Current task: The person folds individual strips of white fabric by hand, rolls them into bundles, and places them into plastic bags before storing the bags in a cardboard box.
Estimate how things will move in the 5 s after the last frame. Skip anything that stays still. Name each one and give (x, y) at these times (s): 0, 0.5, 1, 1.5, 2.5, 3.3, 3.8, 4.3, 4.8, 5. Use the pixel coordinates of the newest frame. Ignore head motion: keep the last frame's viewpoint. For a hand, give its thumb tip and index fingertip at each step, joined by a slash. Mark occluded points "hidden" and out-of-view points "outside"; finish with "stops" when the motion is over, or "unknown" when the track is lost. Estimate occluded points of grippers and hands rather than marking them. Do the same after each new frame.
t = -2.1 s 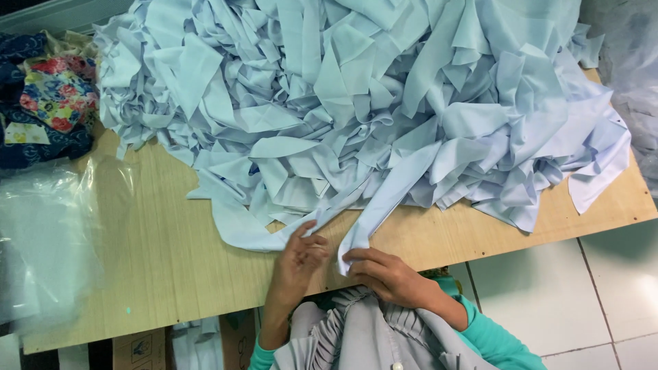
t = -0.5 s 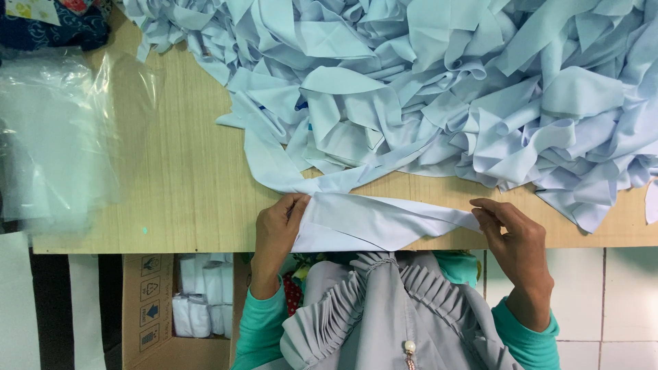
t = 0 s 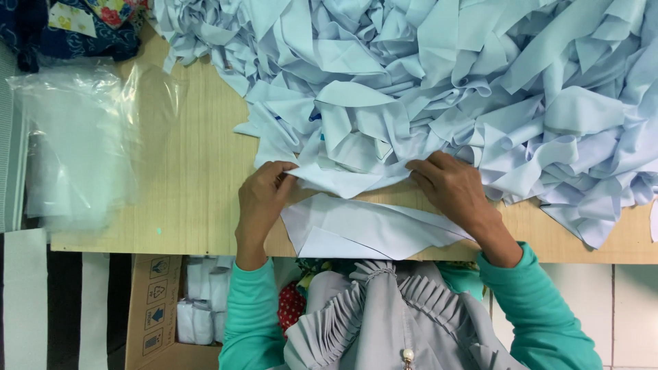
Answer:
tapered white fabric piece: (362, 227) (362, 227) (362, 227) (362, 227) (362, 227) (362, 227) (362, 227) (362, 227) (373, 220) (374, 220)
long dark-edged white fabric strip: (350, 179) (390, 101) (438, 95) (419, 76) stops
curved white fabric strip: (356, 95) (356, 95) (356, 95) (356, 95) (369, 162) (327, 182) (314, 183) (324, 171) (324, 137) (324, 137)
left hand: (291, 173)/(292, 168) (298, 95)/(285, 113) (322, 84)/(313, 79) (343, 120)/(347, 91) (291, 150)/(292, 155) (211, 163)/(213, 167) (231, 170)/(222, 161) (285, 182)/(284, 179) (317, 202)/(311, 193) (306, 204)/(299, 196)
right hand: (418, 171)/(413, 162) (490, 90)/(487, 104) (622, 78)/(640, 55) (422, 134)/(428, 116) (439, 131)/(437, 143) (390, 153)/(389, 165) (399, 170)/(396, 162) (387, 170)/(385, 167) (425, 214)/(428, 191) (461, 219)/(451, 208)

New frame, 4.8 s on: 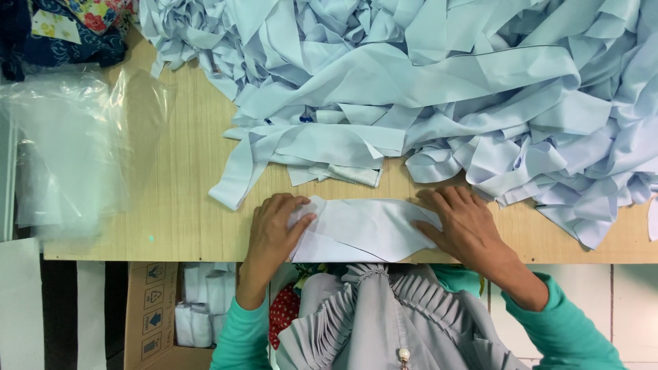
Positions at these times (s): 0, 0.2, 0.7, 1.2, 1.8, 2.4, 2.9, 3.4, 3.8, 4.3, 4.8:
tapered white fabric piece: (365, 228) (366, 228) (377, 219) (370, 218) (322, 260) stops
curved white fabric strip: (314, 144) (314, 144) (314, 144) (314, 144) (309, 146) (318, 173) (325, 216) (327, 216) (319, 209) (313, 224) (310, 224)
left hand: (309, 210)/(303, 200) (299, 211)/(292, 203) (308, 192)/(305, 182) (343, 259)/(332, 255) (250, 205)/(237, 192) (209, 207)/(209, 198) (217, 235)/(216, 227) (226, 221)/(215, 220) (195, 220)/(205, 226) (195, 222)/(201, 219) (200, 226)/(202, 228)
right hand: (420, 218)/(422, 195) (456, 223)/(447, 212) (460, 213)/(454, 202) (463, 203)/(457, 194) (415, 183)/(419, 166) (418, 162)/(407, 163) (422, 232)/(418, 219) (421, 236)/(421, 226) (412, 229)/(408, 202) (412, 240)/(407, 208) (393, 229)/(395, 212)

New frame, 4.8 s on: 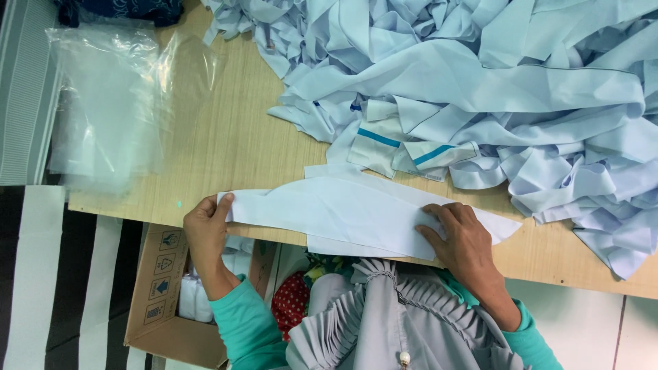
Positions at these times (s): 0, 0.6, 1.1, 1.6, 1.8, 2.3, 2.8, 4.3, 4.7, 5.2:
curved white fabric strip: (337, 211) (337, 209) (349, 204) (335, 200) (338, 199) (342, 209) (364, 222) (389, 207) stops
left hand: (229, 196)/(229, 199) (230, 196)/(232, 198) (243, 199)/(242, 198) (384, 228)/(386, 200) (396, 231)/(387, 195) (370, 228)/(373, 221) (314, 216)/(316, 223) (304, 208)/(299, 208) stops
right hand: (422, 227)/(426, 210) (429, 224)/(431, 219) (439, 215)/(438, 192) (406, 217)/(406, 188) (398, 215)/(396, 186) (384, 244)/(378, 179) (434, 244)/(428, 236) (469, 201)/(464, 184) (486, 216)/(480, 188) (503, 205)/(497, 181)

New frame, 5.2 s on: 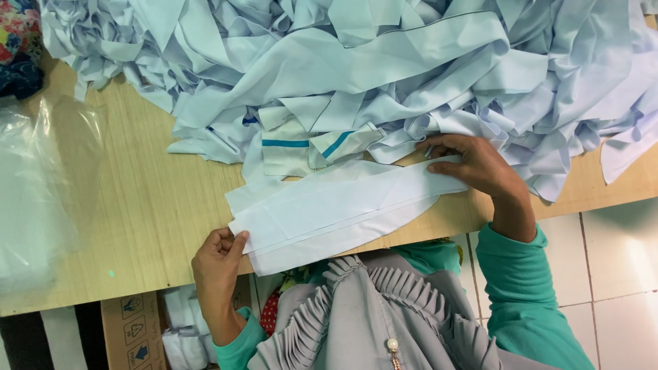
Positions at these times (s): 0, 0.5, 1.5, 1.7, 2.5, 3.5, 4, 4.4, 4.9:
tapered white fabric piece: (339, 235) (339, 235) (336, 235) (340, 233) (336, 233) (350, 220) (354, 219) (339, 225) (340, 217)
curved white fabric strip: (334, 205) (335, 205) (322, 206) (327, 205) (317, 211) (340, 202) (353, 199) (336, 204) (344, 199)
left hand: (244, 233)/(238, 237) (244, 233)/(240, 233) (238, 202)/(227, 190) (237, 200)/(234, 195) (241, 222)/(254, 214) (245, 218)/(250, 205) (270, 209)/(273, 198) (277, 207)/(285, 201) (279, 210)/(286, 201)
right hand: (430, 171)/(419, 148) (431, 178)/(423, 144) (421, 186)/(407, 173) (442, 182)/(428, 169) (348, 209)/(334, 200) (300, 211)/(286, 206) (297, 209)/(286, 208) (367, 197)/(359, 187) (410, 194)/(438, 186)

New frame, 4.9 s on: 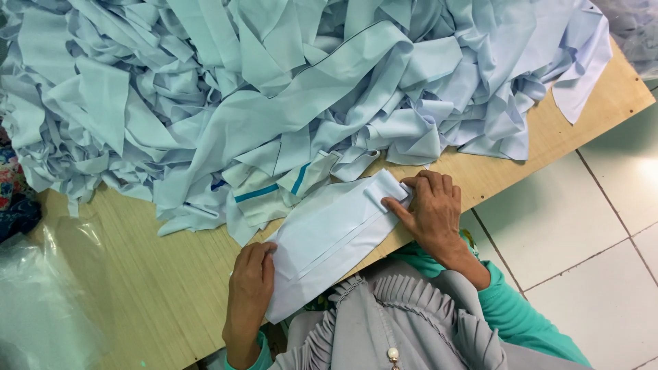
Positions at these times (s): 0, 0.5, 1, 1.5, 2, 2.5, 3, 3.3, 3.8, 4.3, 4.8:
tapered white fabric piece: (334, 242) (324, 250) (320, 251) (320, 251) (318, 250) (314, 250) (312, 253) stops
curved white fabric strip: (325, 226) (316, 234) (312, 235) (312, 235) (310, 234) (307, 235) (306, 237) (305, 237) (304, 237) stops
left hand: (268, 257)/(273, 246) (269, 258)/(274, 246) (268, 259)/(272, 246) (268, 259)/(273, 247) (267, 259)/(272, 247) (267, 260)/(272, 247) (267, 260)/(273, 248) (267, 260)/(272, 248) (282, 257)/(266, 241) stops
right hand: (384, 201)/(409, 183) (389, 206)/(376, 206) (363, 232)/(359, 215) (355, 214)/(369, 192) (367, 213)/(366, 207) (367, 211)/(351, 206) (354, 224)/(344, 212) (345, 227)/(358, 202) (353, 227)/(356, 221) (347, 225)/(334, 220) (330, 235)/(337, 210)

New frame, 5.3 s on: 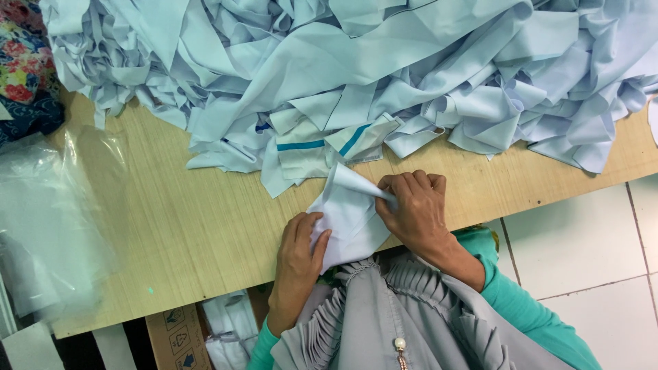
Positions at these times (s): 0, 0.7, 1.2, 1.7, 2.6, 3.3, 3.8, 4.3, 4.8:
tapered white fabric piece: (350, 221) (354, 217) (353, 217) (367, 213) (365, 216) (370, 215) (373, 217) (369, 221) (367, 224)
curved white fabric strip: (347, 208) (351, 203) (349, 203) (362, 201) (362, 202) (367, 201) (374, 200) (369, 205) (368, 207)
left hand: (327, 230)/(320, 213) (333, 219)/(314, 190) (333, 220)/(316, 191) (334, 226)/(329, 198) (335, 222)/(341, 180) (342, 219)/(343, 191) (349, 198)/(360, 181) (351, 202)/(365, 184) (353, 205)/(364, 188)
right hand: (380, 197)/(382, 188) (383, 189)/(388, 174) (375, 192)/(377, 176) (403, 159)/(399, 151) (401, 168)/(395, 156) (401, 166)/(396, 155) (402, 170)/(393, 157) (385, 192)/(378, 181) (387, 201)/(374, 190)

